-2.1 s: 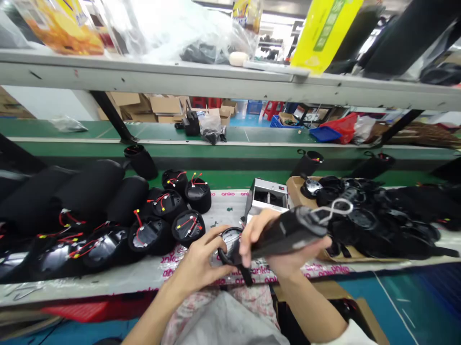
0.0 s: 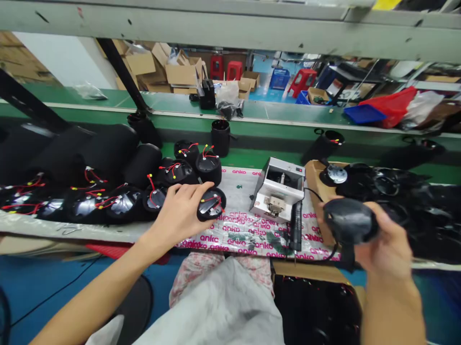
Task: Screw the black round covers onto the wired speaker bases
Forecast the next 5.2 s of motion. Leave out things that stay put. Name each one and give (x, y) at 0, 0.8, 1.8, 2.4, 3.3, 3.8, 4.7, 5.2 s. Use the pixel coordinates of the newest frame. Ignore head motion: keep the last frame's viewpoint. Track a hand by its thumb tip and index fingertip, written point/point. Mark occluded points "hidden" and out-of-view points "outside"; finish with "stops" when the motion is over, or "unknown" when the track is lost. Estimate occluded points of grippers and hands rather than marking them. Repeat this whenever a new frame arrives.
black wired speaker base: (210, 204) (244, 215) (242, 222) (244, 221) (250, 221) (250, 224) (245, 219) (247, 220)
black round cover with strap: (349, 221) (276, 223) (265, 231) (268, 231) (286, 221) (281, 217) (270, 218) (273, 218)
left hand: (212, 214)/(213, 184) (252, 215)/(250, 217) (254, 217)/(259, 221) (254, 217)/(258, 221) (264, 220)/(257, 221) (257, 216)/(260, 217) (251, 229)/(258, 233) (257, 220)/(257, 223)
right hand: (369, 202)/(350, 209) (296, 215)/(267, 205) (245, 246)/(264, 219) (249, 243)/(265, 223) (310, 217)/(279, 208) (301, 215)/(275, 203) (278, 220)/(264, 206) (288, 218)/(269, 206)

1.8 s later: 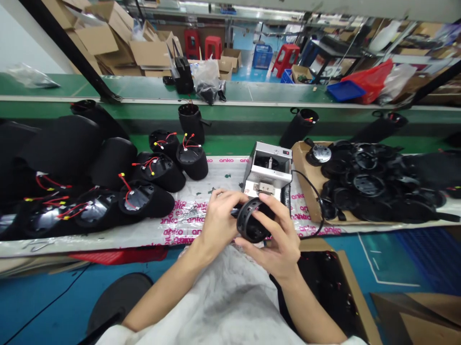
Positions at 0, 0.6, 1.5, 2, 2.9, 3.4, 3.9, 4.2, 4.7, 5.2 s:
black round cover with strap: (255, 220) (258, 220) (275, 207) (270, 204) (259, 207) (262, 206) (263, 205) (263, 207) (248, 212) (243, 210)
left hand: (244, 207)/(249, 210) (244, 206)/(248, 210) (254, 208)/(247, 210) (246, 205)/(250, 207) (241, 220)/(248, 223) (246, 210)/(247, 212) (246, 208)/(248, 207) (247, 207)/(250, 209) (238, 209)/(241, 207) (236, 211)/(238, 198)
right hand: (236, 238)/(253, 210) (240, 234)/(254, 212) (299, 201)/(268, 195) (289, 201)/(264, 190) (267, 208)/(253, 195) (277, 205)/(258, 194) (276, 205)/(260, 194) (276, 209)/(262, 196) (231, 225)/(249, 196) (236, 231)/(249, 191)

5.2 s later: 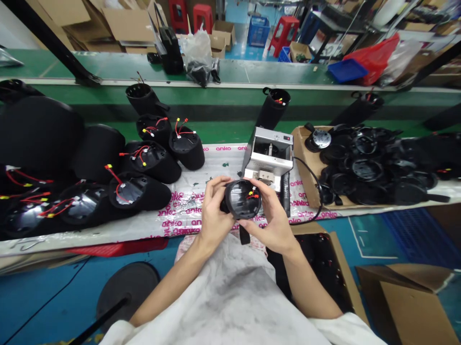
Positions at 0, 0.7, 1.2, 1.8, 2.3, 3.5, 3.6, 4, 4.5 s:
left hand: (236, 200)/(238, 187) (225, 193)/(232, 181) (221, 196)/(227, 187) (222, 196)/(222, 192) (224, 187)/(223, 189) (233, 182)/(246, 186) stops
right hand: (237, 220)/(250, 179) (244, 214)/(247, 181) (250, 200)/(248, 186) (250, 198)/(249, 192) (249, 198)/(248, 193) (244, 218)/(248, 193) (241, 219)/(248, 192) (238, 219)/(248, 193) (266, 195)/(263, 193)

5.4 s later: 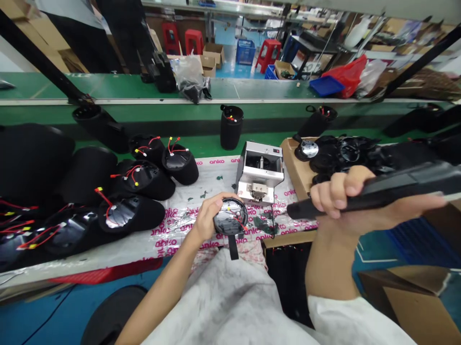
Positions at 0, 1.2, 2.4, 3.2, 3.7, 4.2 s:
black electric screwdriver: (375, 192) (297, 186) (289, 180) (291, 178) (281, 183) (258, 194)
left hand: (223, 198)/(239, 202) (223, 197)/(240, 201) (223, 196)/(238, 206) (229, 224)/(223, 196) stops

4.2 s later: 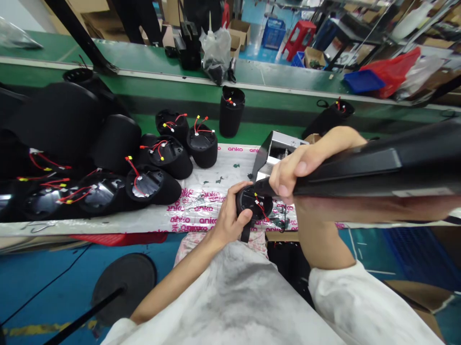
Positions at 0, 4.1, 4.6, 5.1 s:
black electric screwdriver: (357, 172) (358, 199) (355, 193) (353, 187)
left hand: (250, 210)/(247, 184) (264, 225)/(245, 187) unknown

